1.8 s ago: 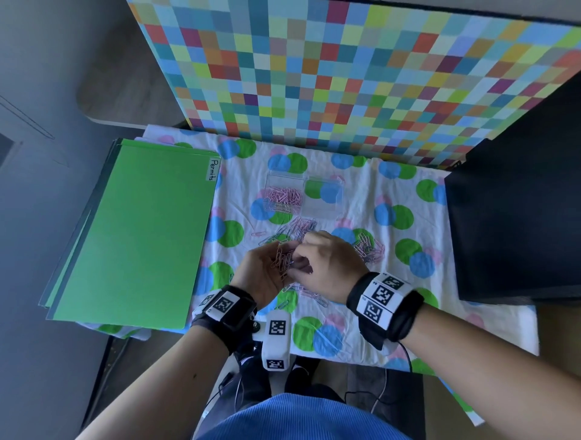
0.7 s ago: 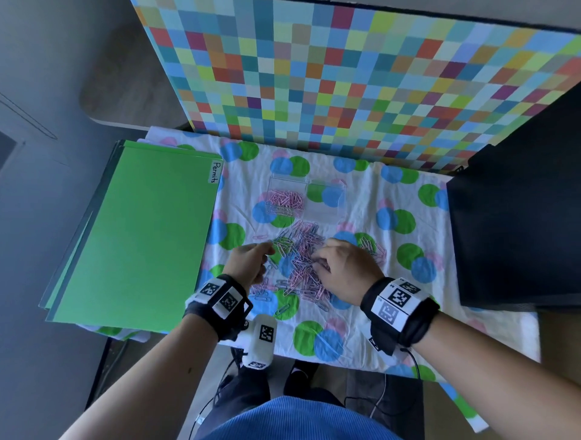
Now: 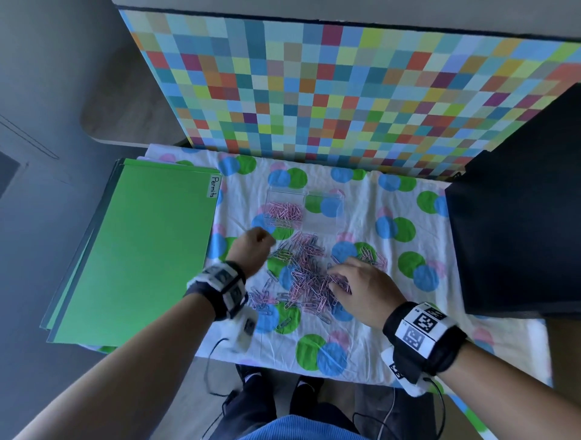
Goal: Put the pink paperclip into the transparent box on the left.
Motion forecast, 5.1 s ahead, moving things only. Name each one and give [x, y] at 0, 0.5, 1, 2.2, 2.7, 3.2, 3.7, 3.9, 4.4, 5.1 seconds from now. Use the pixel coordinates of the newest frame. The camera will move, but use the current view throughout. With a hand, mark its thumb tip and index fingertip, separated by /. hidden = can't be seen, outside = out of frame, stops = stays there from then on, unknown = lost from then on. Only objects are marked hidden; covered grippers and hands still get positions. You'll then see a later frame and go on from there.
left hand: [272, 234]/[273, 240] [279, 207]/[288, 205] [293, 315]/[307, 291] [290, 307]/[306, 295] [301, 297]/[302, 298] [287, 284]/[302, 282] [307, 313]/[311, 307] [310, 311]/[307, 309] [289, 292]/[297, 291] [311, 294]/[311, 293]
right hand: [330, 284]/[327, 274] [337, 284]/[333, 273] [325, 306]/[319, 290] [322, 308]/[323, 306] [326, 297]/[324, 298] [337, 285]/[329, 283] [329, 283]/[337, 289] [325, 290]/[322, 288] [319, 291]/[323, 294] [326, 292]/[318, 288]

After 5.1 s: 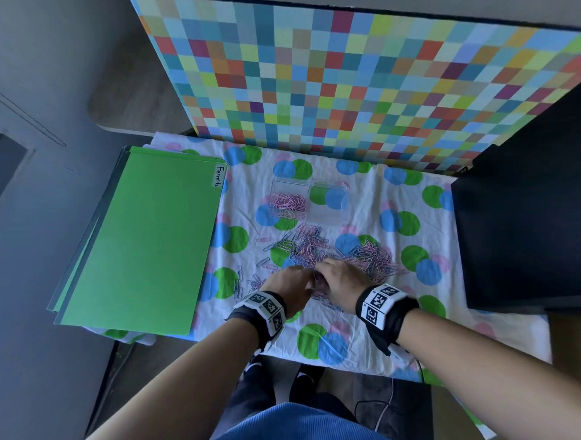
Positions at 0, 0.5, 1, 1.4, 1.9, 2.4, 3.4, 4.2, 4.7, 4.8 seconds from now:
left hand: [313, 284]/[313, 283] [288, 269]/[290, 268] [254, 258]/[252, 259] [250, 281]/[266, 286] [272, 282]/[270, 285] [260, 280]/[268, 272] [266, 290]/[263, 294] [280, 251]/[293, 248] [280, 187]/[287, 186] [283, 169]/[289, 169]
right hand: [329, 283]/[321, 279] [330, 281]/[320, 281] [318, 275]/[318, 272] [330, 268]/[324, 267] [308, 258]/[309, 257] [313, 254]/[310, 256] [313, 277]/[315, 280] [283, 259]/[272, 252] [337, 261]/[326, 256] [344, 267]/[334, 263]

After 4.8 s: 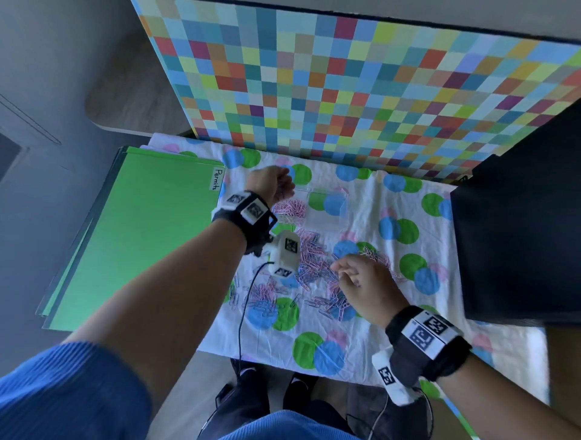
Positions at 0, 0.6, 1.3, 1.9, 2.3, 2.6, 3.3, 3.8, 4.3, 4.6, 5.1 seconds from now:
left hand: [283, 174]/[289, 175] [290, 187]/[296, 193] [312, 335]/[329, 317] [311, 328]/[331, 304] [305, 319]/[317, 307] [312, 294]/[312, 287] [305, 288]/[313, 284] [312, 288]/[311, 296] [314, 301]/[312, 299] [312, 296]/[312, 295] [294, 287]/[305, 288]
right hand: [343, 276]/[333, 271] [354, 273]/[345, 272] [352, 309]/[349, 302] [353, 297]/[343, 286] [357, 297]/[353, 289] [353, 281]/[354, 284] [356, 281]/[357, 289] [365, 291]/[352, 293] [336, 313]/[336, 313] [344, 300]/[345, 300] [354, 300]/[350, 308]

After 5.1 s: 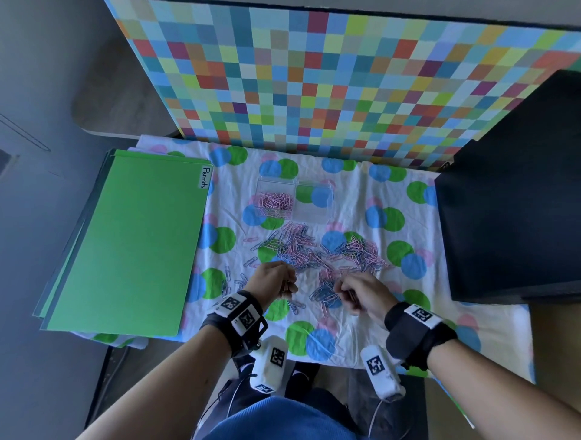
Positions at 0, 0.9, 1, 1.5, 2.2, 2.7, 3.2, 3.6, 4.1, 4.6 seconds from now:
bunch of pink paperclips: hidden hidden hidden hidden hidden hidden hidden [263, 279] [281, 256] [280, 202]
left hand: [284, 277]/[293, 278] [307, 310]/[317, 303] [310, 304]/[316, 301] [242, 268]/[246, 269] [257, 297]/[262, 288] [263, 283]/[262, 286] [264, 268]/[266, 262] [262, 265]/[266, 265] [264, 238]/[290, 241] [267, 165]/[273, 181]
right hand: [342, 287]/[338, 295] [344, 280]/[336, 277] [346, 280]/[335, 278] [297, 281]/[296, 283] [293, 284]/[289, 282] [307, 275]/[302, 276] [298, 275]/[296, 281] [284, 254]/[283, 265] [295, 217]/[285, 213] [357, 225]/[344, 226]

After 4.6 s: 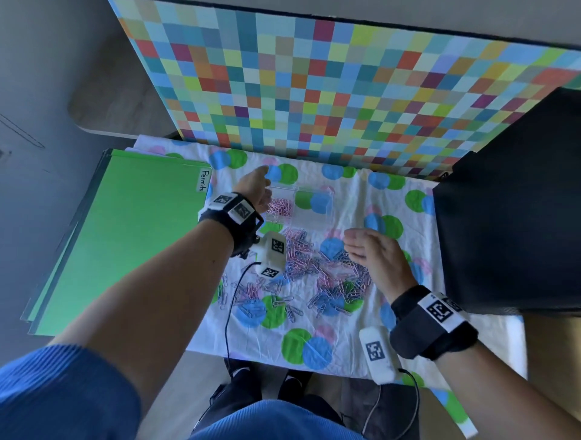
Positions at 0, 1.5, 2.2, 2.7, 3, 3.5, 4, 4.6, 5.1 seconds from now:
left hand: [267, 170]/[273, 186] [261, 272]/[258, 273] [249, 265]/[254, 257] [234, 268]/[242, 264] [232, 261]/[248, 262] [238, 257]/[251, 258] [246, 273]/[247, 277] [248, 287]/[244, 288] [233, 273]/[235, 265]
right hand: [357, 234]/[344, 234] [294, 280]/[286, 274] [287, 285]/[288, 287] [279, 291]/[282, 296] [285, 279]/[287, 282] [285, 272]/[279, 270] [270, 267]/[273, 272] [259, 289]/[260, 281] [264, 279]/[265, 281]

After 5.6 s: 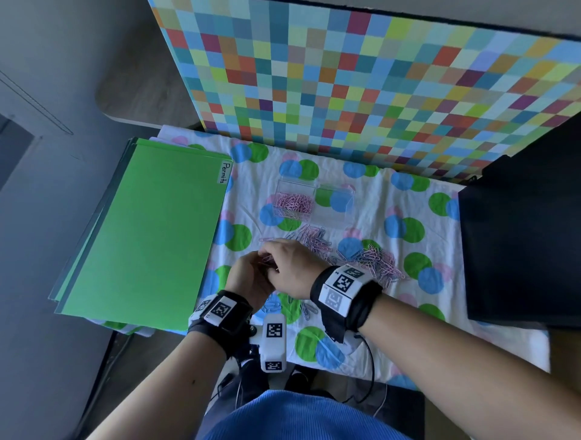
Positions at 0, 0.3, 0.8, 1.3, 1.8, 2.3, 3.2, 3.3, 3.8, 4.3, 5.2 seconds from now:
pile of mixed paperclips: [317, 245] [317, 245] [317, 245] [317, 245] [310, 257] [287, 269] [287, 269] [287, 269] [287, 269] [287, 269] hidden
small bunch of pink paperclips: [265, 262] [269, 246] [301, 203] hidden hidden hidden hidden hidden hidden hidden hidden
left hand: [266, 258]/[279, 254] [267, 232]/[277, 232] [303, 188]/[306, 194] [291, 214]/[308, 209] [281, 297]/[297, 272] [265, 235]/[268, 231] [239, 241]/[244, 236] [240, 240]/[240, 241] [243, 234]/[241, 246] [247, 247]/[262, 244] [251, 251]/[261, 254]
right hand: [274, 267]/[264, 256] [309, 245]/[297, 224] [340, 267]/[329, 254] [326, 272]/[319, 251] [322, 300]/[320, 262] [326, 278]/[330, 267] [288, 256]/[288, 257] [291, 259]/[288, 255] [298, 254]/[286, 252] [285, 243]/[279, 248] [279, 256]/[277, 252]

